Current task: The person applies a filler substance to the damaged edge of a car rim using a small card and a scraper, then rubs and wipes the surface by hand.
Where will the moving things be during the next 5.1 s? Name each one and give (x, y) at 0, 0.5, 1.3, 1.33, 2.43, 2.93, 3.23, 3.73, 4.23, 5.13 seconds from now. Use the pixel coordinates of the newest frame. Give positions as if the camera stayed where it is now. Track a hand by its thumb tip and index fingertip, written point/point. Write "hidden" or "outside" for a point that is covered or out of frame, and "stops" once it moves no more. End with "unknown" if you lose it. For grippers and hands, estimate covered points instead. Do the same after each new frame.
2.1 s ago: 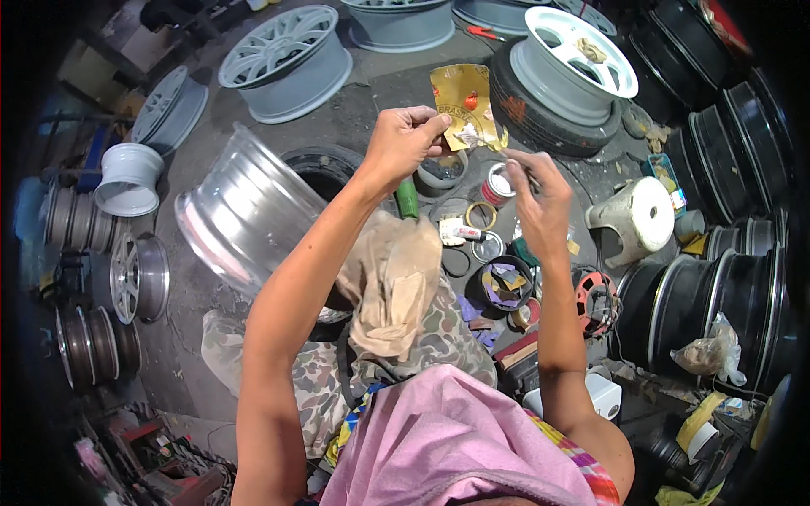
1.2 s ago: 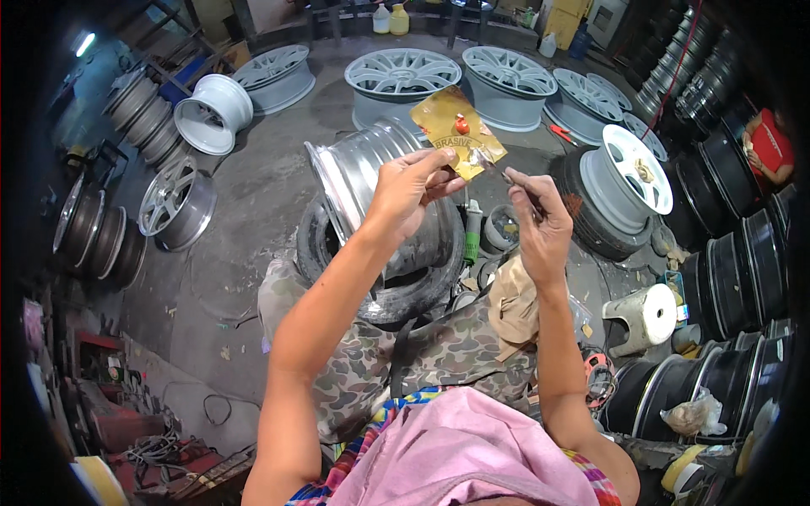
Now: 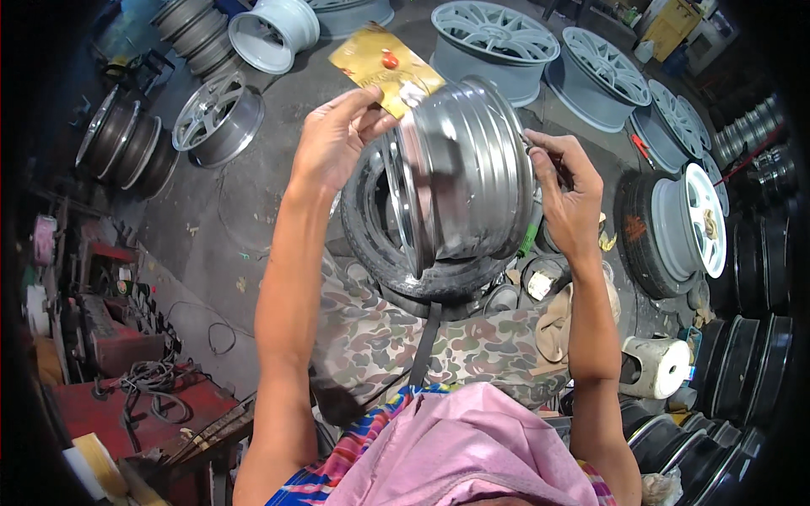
yellow abrasive paper card with filler: (386, 70) (449, 131) (441, 107) (444, 106) (451, 97) (460, 97) (460, 96) (447, 90) (458, 102) (493, 110)
small metal scraper knife: (532, 143) (509, 153) (498, 150) (499, 148) (513, 147) (509, 155) (518, 149) (496, 157) (514, 148) (527, 158)
left hand: (376, 87)/(388, 89) (430, 141)/(432, 149) (427, 124)/(431, 126) (427, 123)/(432, 124) (438, 113)/(439, 124) (443, 115)/(448, 115) (443, 114)/(448, 116) (437, 109)/(441, 109) (442, 120)/(442, 116) (474, 124)/(474, 117)
right hand: (537, 153)/(536, 135) (518, 166)/(517, 151) (509, 174)/(504, 152) (513, 170)/(509, 146) (526, 168)/(523, 152) (522, 172)/(517, 155) (527, 162)/(524, 145) (509, 170)/(503, 156) (520, 168)/(518, 150) (537, 174)/(537, 156)

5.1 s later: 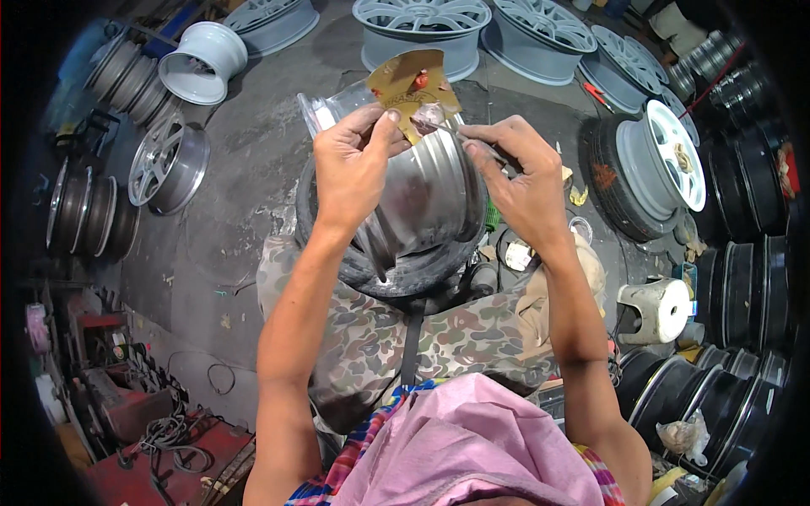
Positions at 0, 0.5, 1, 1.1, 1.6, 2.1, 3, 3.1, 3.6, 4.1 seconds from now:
yellow abrasive paper card with filler: (415, 92) (412, 88) (391, 82) (397, 85) (389, 90) (411, 108) (409, 102) (411, 103) stops
small metal scraper knife: (462, 135) (467, 133) (465, 137) (465, 124) (456, 138) (483, 132) (472, 145) (463, 147) (454, 147) (470, 134)
left hand: (396, 113)/(398, 104) (394, 111)/(407, 115) (385, 107)/(394, 109) (391, 112)/(403, 111) (390, 117)/(392, 113) (404, 127)/(411, 131) (402, 123)/(406, 125) (404, 121)/(408, 124) stops
right hand: (477, 149)/(472, 131) (480, 138)/(472, 134) (473, 151)/(462, 144) (476, 140)/(471, 124) (463, 158)/(465, 139) (497, 146)/(492, 128) (485, 158)/(478, 141) (484, 160)/(476, 143) (478, 159)/(467, 143) (484, 149)/(476, 133)

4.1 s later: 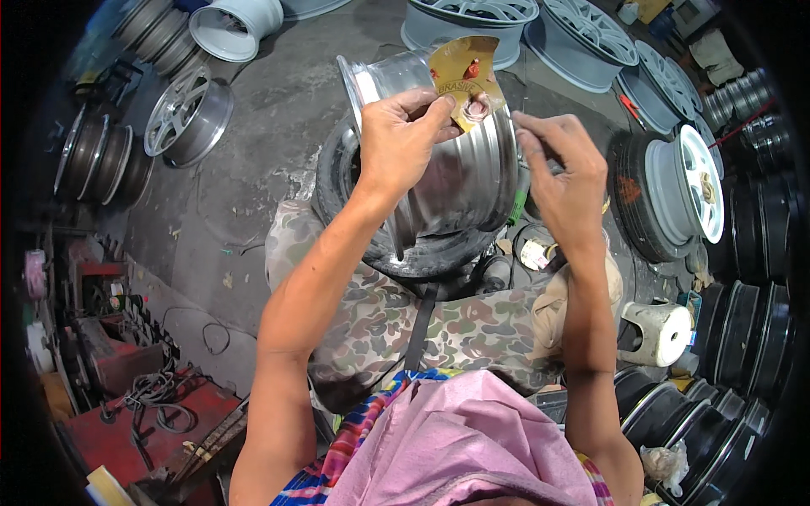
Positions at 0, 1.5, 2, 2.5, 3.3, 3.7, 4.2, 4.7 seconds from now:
yellow abrasive paper card with filler: (464, 81) (461, 76) (466, 78) (443, 63) (458, 71) (454, 68) (438, 61) (441, 62)
small metal scraper knife: (515, 121) (504, 130) (518, 127) (493, 140) (517, 119) (512, 127) (486, 138) (510, 120)
left hand: (452, 96)/(456, 98) (448, 92)/(453, 97) (449, 90)/(452, 96) (430, 83)/(439, 88) (442, 87)/(446, 86) (440, 87)/(445, 91) (431, 85)/(439, 84) (434, 81)/(437, 86)
right hand: (528, 140)/(522, 122) (529, 141)/(521, 122) (532, 142)/(525, 123) (505, 146)/(494, 139) (530, 132)/(528, 113) (521, 140)/(516, 123) (502, 141)/(490, 134) (518, 133)/(515, 116)

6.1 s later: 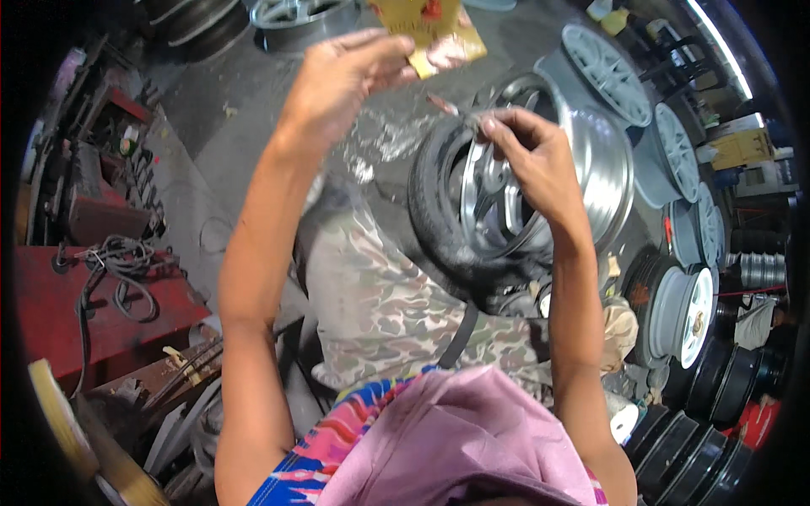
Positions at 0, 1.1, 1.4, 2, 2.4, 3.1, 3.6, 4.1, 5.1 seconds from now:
yellow abrasive paper card with filler: (428, 25) (438, 74) (422, 67) (390, 79) (408, 84) (373, 200) (410, 207) (410, 207) (378, 197)
small metal scraper knife: (466, 119) (479, 135) (452, 149) (440, 138) (460, 145) (600, 289) (598, 353) (619, 348) (684, 288)
beige rag: (615, 334) (615, 334) (615, 334) (615, 334) (615, 334) (615, 334) (595, 324) (614, 318) (616, 316)
left hand: (404, 43)/(416, 39) (427, 90)/(434, 89) (411, 88)/(418, 84) (385, 101)/(393, 101) (399, 105)/(408, 106) (369, 209)/(359, 216) (564, 276)/(548, 315) (592, 318)/(582, 349) (358, 191)/(356, 191)
right hand: (486, 126)/(479, 127) (493, 145)/(483, 134) (466, 157)/(457, 145) (447, 159)/(450, 140) (479, 155)/(467, 147) (574, 286)/(577, 290) (589, 341)/(593, 341) (620, 329)/(614, 330) (670, 290)/(659, 279)

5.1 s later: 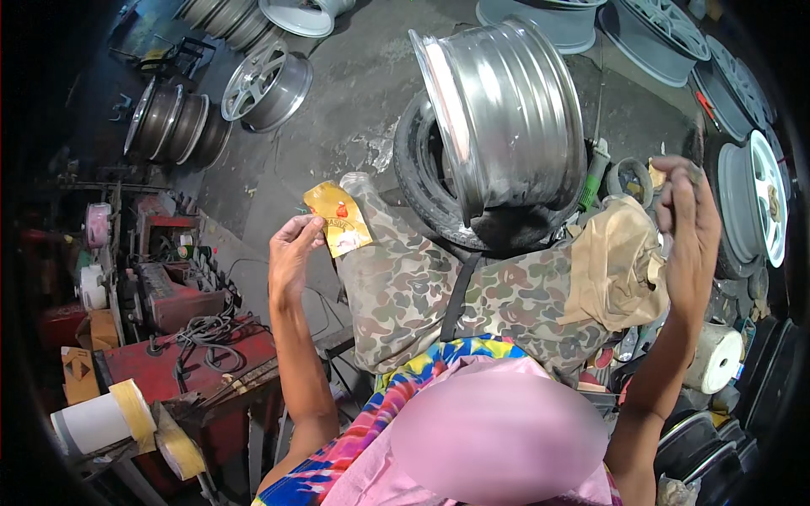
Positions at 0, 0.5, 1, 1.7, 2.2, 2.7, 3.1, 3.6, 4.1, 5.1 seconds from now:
yellow abrasive paper card with filler: (338, 219) (511, 239) outside (283, 93) (415, 87) (427, 44) (399, 25) (439, 24) (514, 41) outside
small metal scraper knife: (694, 162) (515, 104) outside (357, 14) (390, 42) (384, 30) (380, 21) (373, 8) (452, 4) hidden
shiny silver car rim with filler patch: (501, 121) (501, 121) (502, 119) (497, 158) (515, 138) (515, 126) (505, 119) (489, 125) (476, 118) (476, 118)
left hand: (315, 223)/(319, 222) (472, 220)/(475, 211) (366, 4)/(371, 1) (244, 109)/(259, 93) (382, 85)/(386, 90) (383, 40)/(403, 42) (350, 25)/(370, 19) (402, 24)/(410, 24) (479, 34)/(483, 39) outside
right hand: (671, 174)/(653, 167) (516, 118)/(472, 113) (540, 58)/(554, 73) (448, 132)/(468, 89) (481, 105)/(446, 59) (601, 83)/(576, 98) (578, 69)/(558, 84) (585, 78)/(561, 95) (568, 99)/(540, 61) (579, 76)/(553, 53)

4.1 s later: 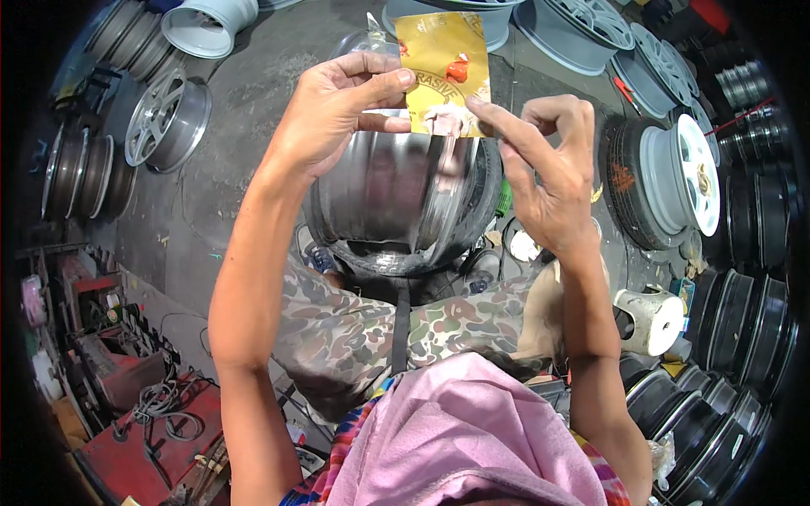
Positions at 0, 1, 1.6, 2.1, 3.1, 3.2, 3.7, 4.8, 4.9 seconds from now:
yellow abrasive paper card with filler: (444, 73) (360, 20) (351, 28) (347, 40) (356, 49) (359, 48) (350, 47) (356, 46) (350, 50)
left hand: (407, 72)/(409, 74) (299, 26)/(307, 30) (285, 38)/(294, 37) (284, 40)/(297, 33) (287, 45)/(296, 42) (288, 45)/(300, 39) (278, 50)/(289, 43) (285, 45)/(299, 42) (279, 53)/(292, 47)
right hand: (506, 145)/(480, 108) (508, 101)/(483, 78) (523, 90)/(492, 70) (512, 156)/(482, 149) (514, 179)/(475, 166) (520, 155)/(482, 135) (519, 113)/(484, 103) (521, 77)/(491, 68) (524, 98)/(492, 87)

